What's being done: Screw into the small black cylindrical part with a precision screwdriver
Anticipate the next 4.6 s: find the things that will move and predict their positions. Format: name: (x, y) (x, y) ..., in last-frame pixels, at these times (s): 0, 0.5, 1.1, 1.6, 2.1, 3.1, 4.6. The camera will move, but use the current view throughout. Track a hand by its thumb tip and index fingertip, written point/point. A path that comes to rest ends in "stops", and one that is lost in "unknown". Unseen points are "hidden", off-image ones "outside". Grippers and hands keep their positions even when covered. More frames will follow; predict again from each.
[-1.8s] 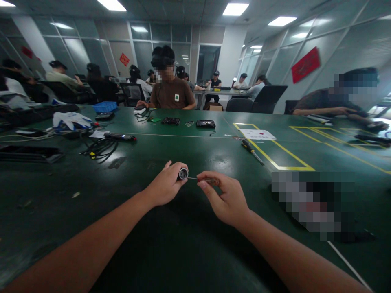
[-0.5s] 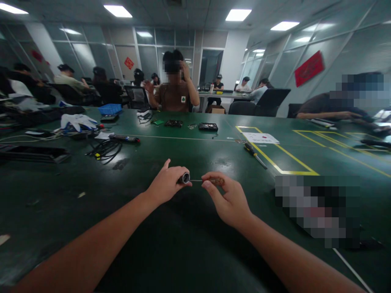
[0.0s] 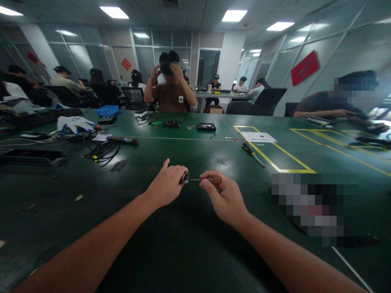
right hand: (204, 180)/(201, 179) (206, 178)/(203, 177) (203, 177)/(202, 175) (206, 173)/(202, 173) (213, 166)/(210, 170) (209, 171)/(207, 172) (208, 173)/(205, 172)

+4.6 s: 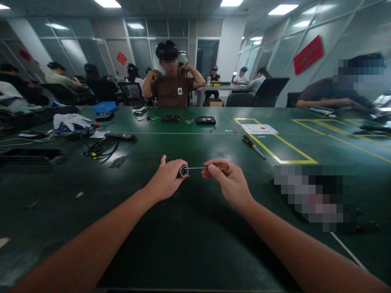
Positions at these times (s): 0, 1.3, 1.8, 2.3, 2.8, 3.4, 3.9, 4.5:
precision screwdriver with amber handle: (206, 168) (203, 173) (202, 174) (202, 175) (201, 176) (197, 181) (201, 174) (202, 171)
left hand: (186, 174)/(186, 172) (183, 172)/(185, 170) (182, 171)/(183, 169) (182, 170)/(183, 168) (181, 170)/(183, 168) (179, 170)/(183, 167) (182, 171)/(183, 169) (182, 171)/(183, 169)
right hand: (207, 166)/(205, 165) (202, 175)/(199, 174) (200, 176)/(197, 174) (200, 178)/(195, 175) (200, 178)/(195, 177) (195, 183)/(188, 181) (200, 176)/(195, 174) (201, 173)/(196, 169)

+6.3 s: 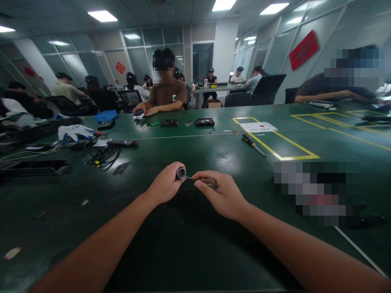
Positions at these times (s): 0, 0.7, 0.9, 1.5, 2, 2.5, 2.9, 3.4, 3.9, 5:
left hand: (183, 177)/(184, 174) (185, 177)/(185, 175) (184, 177)/(185, 175) (183, 175)/(184, 173) (183, 174)/(184, 173) (185, 176)/(186, 173) (183, 174)/(185, 172) (183, 173)/(184, 171) (177, 171)/(183, 171) (180, 171)/(184, 171)
right hand: (198, 181)/(192, 181) (197, 181)/(191, 179) (201, 177)/(196, 175) (200, 178)/(195, 177) (201, 178)/(197, 179) (200, 177)/(195, 176) (198, 175)/(195, 173) (200, 175)/(197, 171) (198, 180)/(191, 176) (201, 177)/(194, 176)

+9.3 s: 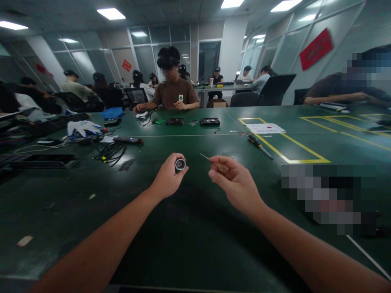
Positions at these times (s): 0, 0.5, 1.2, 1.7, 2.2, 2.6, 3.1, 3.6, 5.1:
precision screwdriver with amber handle: (214, 162) (209, 173) (204, 179) (204, 177) (207, 164) (207, 168) (206, 174) (207, 167) (206, 174)
right hand: (210, 172)/(209, 163) (211, 175)/(208, 168) (204, 187)/(198, 180) (205, 184)/(199, 177) (218, 158)/(211, 163) (209, 170)/(206, 166) (204, 177)/(200, 170) (213, 165)/(209, 164) (205, 177)/(200, 170)

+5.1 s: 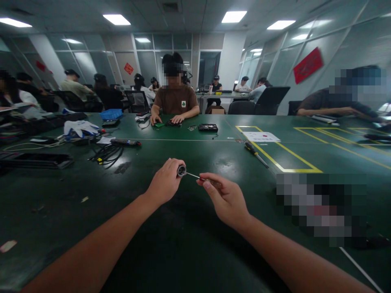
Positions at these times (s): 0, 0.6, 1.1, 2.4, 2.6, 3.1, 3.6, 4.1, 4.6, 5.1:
precision screwdriver with amber handle: (203, 180) (206, 172) (206, 175) (203, 181) (203, 181) (204, 181) (204, 181) (202, 183) (204, 181) (203, 178)
right hand: (203, 183)/(198, 175) (215, 168)/(208, 169) (210, 175)/(205, 172) (204, 185)/(198, 178) (204, 185)/(197, 178) (204, 184)/(199, 179) (206, 184)/(200, 180) (203, 186)/(197, 181) (204, 184)/(198, 179) (203, 179)/(198, 176)

